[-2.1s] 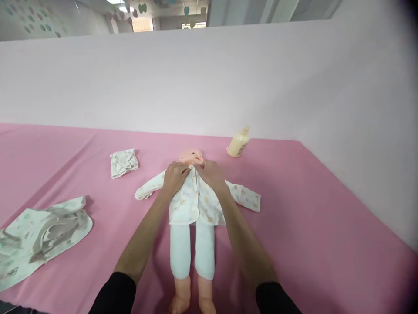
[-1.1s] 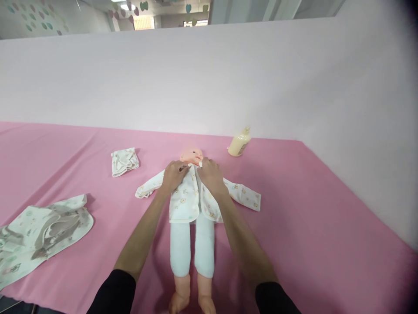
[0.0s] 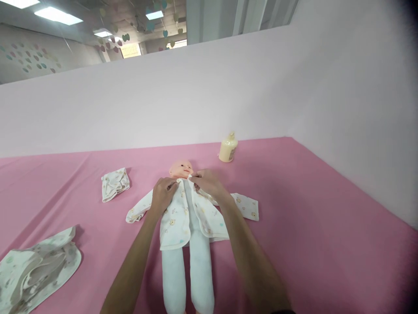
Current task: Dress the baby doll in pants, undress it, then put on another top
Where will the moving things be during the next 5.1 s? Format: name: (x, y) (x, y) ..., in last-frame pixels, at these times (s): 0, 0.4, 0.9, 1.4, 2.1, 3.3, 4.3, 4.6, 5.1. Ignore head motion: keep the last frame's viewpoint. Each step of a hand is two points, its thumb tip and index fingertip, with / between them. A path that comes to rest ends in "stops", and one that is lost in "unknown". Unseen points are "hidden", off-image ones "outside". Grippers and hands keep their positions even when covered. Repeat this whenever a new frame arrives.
right hand: (192, 179)/(196, 184) (186, 180)/(186, 182) stops

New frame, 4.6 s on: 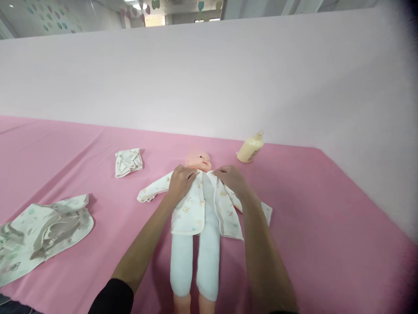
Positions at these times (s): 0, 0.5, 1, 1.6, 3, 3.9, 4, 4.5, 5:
right hand: (214, 174)/(219, 179) (206, 170)/(208, 176) (204, 172)/(205, 178) (203, 171)/(203, 177) (199, 170)/(198, 173) (203, 170)/(199, 171) (202, 170)/(198, 171) (201, 171)/(197, 172) (206, 176)/(210, 181)

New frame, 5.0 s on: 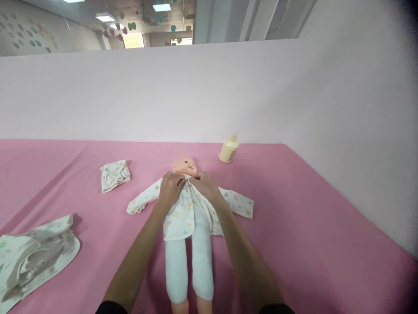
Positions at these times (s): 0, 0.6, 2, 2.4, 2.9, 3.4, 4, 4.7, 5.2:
right hand: (192, 180)/(196, 184) (193, 179)/(199, 183) (191, 178)/(185, 180) (189, 178)/(186, 181) (188, 178)/(185, 178) stops

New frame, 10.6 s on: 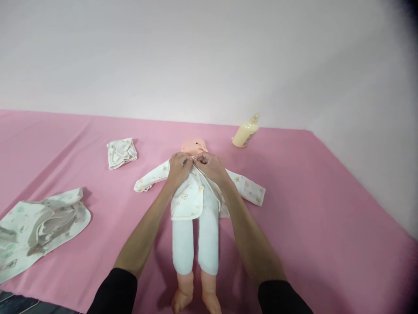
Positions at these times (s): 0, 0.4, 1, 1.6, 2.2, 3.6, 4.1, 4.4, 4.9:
left hand: (190, 160)/(193, 164) (191, 161)/(194, 163) (191, 162)/(195, 157) (194, 167)/(195, 166) (190, 174)/(194, 174) (198, 173)/(193, 170) (197, 166)/(196, 170) (197, 167)/(196, 169) (197, 169)/(195, 165)
right hand: (194, 161)/(193, 161) (197, 163)/(195, 163) (204, 161)/(201, 159) (204, 176)/(207, 175) (197, 173)/(200, 174) (199, 168)/(199, 160) (199, 166)/(201, 163) (198, 165)/(199, 163) (201, 167)/(199, 162)

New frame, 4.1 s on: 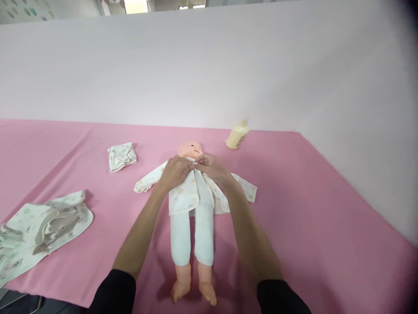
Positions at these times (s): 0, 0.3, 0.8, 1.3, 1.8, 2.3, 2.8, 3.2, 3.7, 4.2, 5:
right hand: (194, 166)/(195, 164) (193, 165)/(194, 163) (196, 167)/(194, 162) (195, 167)/(195, 163) (194, 167)/(194, 166) (194, 168)/(193, 166) (195, 170)/(197, 171) (193, 173)/(196, 172) (191, 173)/(195, 172) (192, 170)/(196, 172) (192, 168)/(192, 170)

